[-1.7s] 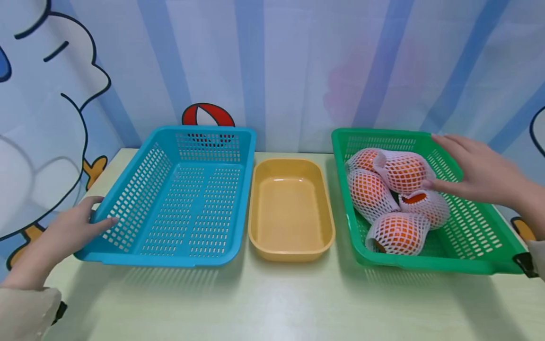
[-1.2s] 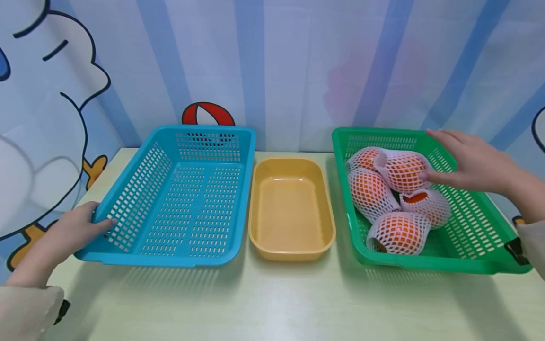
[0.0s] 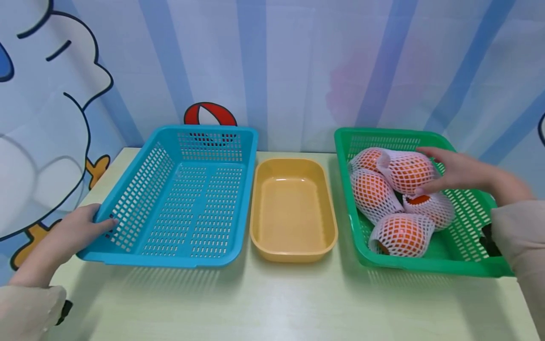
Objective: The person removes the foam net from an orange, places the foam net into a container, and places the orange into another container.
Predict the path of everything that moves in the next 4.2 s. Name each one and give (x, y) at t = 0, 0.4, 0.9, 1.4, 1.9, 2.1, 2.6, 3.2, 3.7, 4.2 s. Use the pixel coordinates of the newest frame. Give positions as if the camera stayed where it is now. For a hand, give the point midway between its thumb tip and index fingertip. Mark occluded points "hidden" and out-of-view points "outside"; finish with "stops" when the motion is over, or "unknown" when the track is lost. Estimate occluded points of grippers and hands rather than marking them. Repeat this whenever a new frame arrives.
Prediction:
orange: (410, 173) (410, 173) (408, 171) (409, 167) (403, 160) (396, 157) (384, 154) (369, 154) (358, 156) (355, 155)
white foam net: (407, 172) (406, 172) (404, 170) (405, 166) (398, 159) (390, 156) (379, 153) (364, 153) (353, 155) (350, 154)
left hand: (128, 216) (127, 216) (127, 216) (128, 216) (128, 216) (128, 216) (127, 215) (126, 216) (125, 211) (126, 195)
right hand: (402, 168) (397, 169) (395, 169) (395, 164) (387, 158) (383, 155) (372, 153) (358, 153) (348, 154) (345, 153)

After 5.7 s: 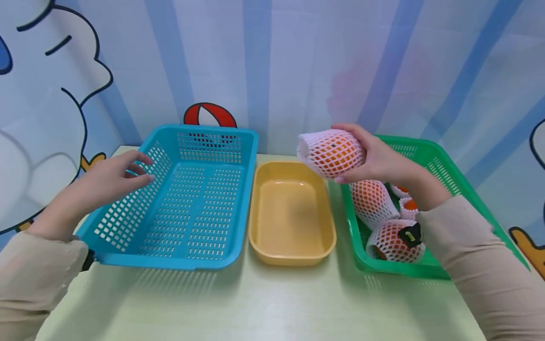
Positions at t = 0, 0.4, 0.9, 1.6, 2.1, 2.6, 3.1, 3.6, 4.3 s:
orange: (336, 154) (333, 153) (322, 153) (315, 152) (308, 150) (303, 149) (295, 149) (285, 146) (268, 149)
white foam net: (331, 153) (328, 152) (317, 152) (310, 151) (303, 149) (298, 148) (291, 149) (280, 145) (264, 148)
left hand: (163, 170) (177, 165) (190, 164) (208, 161) (222, 160) (233, 157) (241, 155) (247, 154) (247, 144)
right hand: (329, 152) (325, 151) (315, 151) (308, 150) (303, 148) (298, 148) (291, 148) (282, 146) (265, 149)

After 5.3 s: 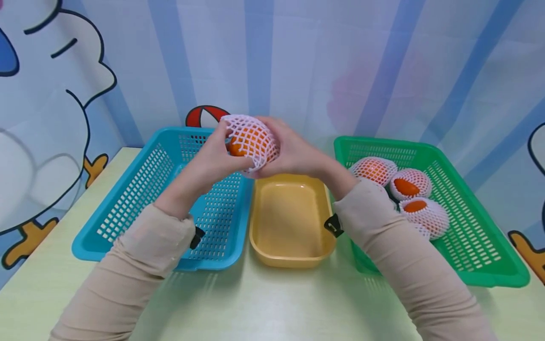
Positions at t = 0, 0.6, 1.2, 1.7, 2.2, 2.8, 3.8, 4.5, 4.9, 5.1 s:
orange: (250, 144) (249, 146) (245, 145) (245, 144) (247, 145) (239, 141) (214, 136) (220, 164) (228, 177) (228, 180)
white foam net: (252, 142) (253, 145) (249, 144) (250, 143) (252, 144) (255, 142) (277, 165) (293, 193) stops
left hand: (249, 144) (243, 141) (237, 136) (238, 137) (238, 137) (232, 133) (213, 129) (217, 156) (229, 168) (231, 170)
right hand: (251, 149) (258, 144) (265, 140) (268, 124) (268, 137) (274, 136) (291, 157) (292, 163) stops

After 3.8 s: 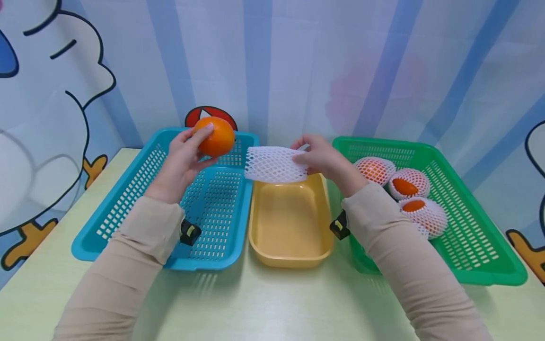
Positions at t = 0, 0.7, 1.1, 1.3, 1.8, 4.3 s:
orange: (214, 136) (219, 164) (227, 177) (228, 180) stops
white foam net: (276, 165) (293, 193) stops
left hand: (213, 130) (217, 156) (229, 168) (230, 171) (228, 172) (125, 208)
right hand: (290, 157) (291, 163) (287, 163) (288, 162) (284, 162) (401, 159)

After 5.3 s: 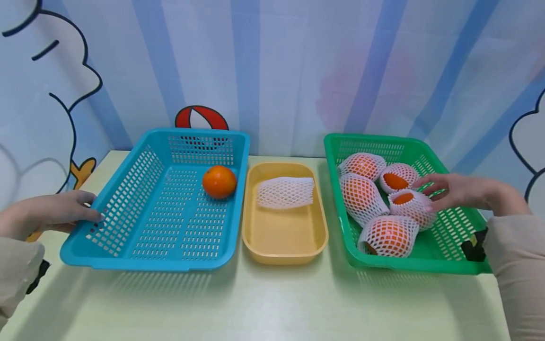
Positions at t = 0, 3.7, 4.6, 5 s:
orange in pinkish-white foam net: (414, 208) (406, 177) (399, 172) (394, 170)
left hand: (115, 210) (118, 210) (113, 178) (120, 175)
right hand: (406, 196) (397, 173) (392, 168) (387, 165)

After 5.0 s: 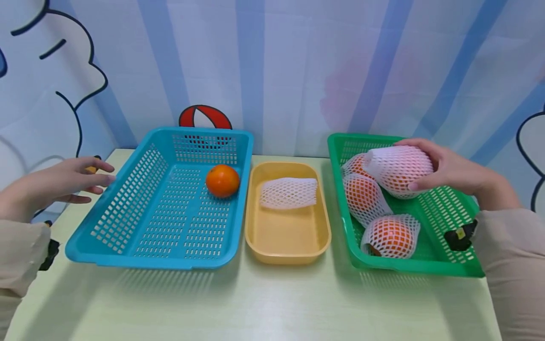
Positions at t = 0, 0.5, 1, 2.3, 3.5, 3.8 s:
orange in pinkish-white foam net: (399, 170) (392, 166) (383, 162) (364, 156) (349, 153) (346, 153)
left hand: (125, 173) (139, 168) (150, 166) (176, 158) (194, 157) (201, 157)
right hand: (391, 166) (385, 162) (377, 160) (360, 154) (346, 152) (342, 151)

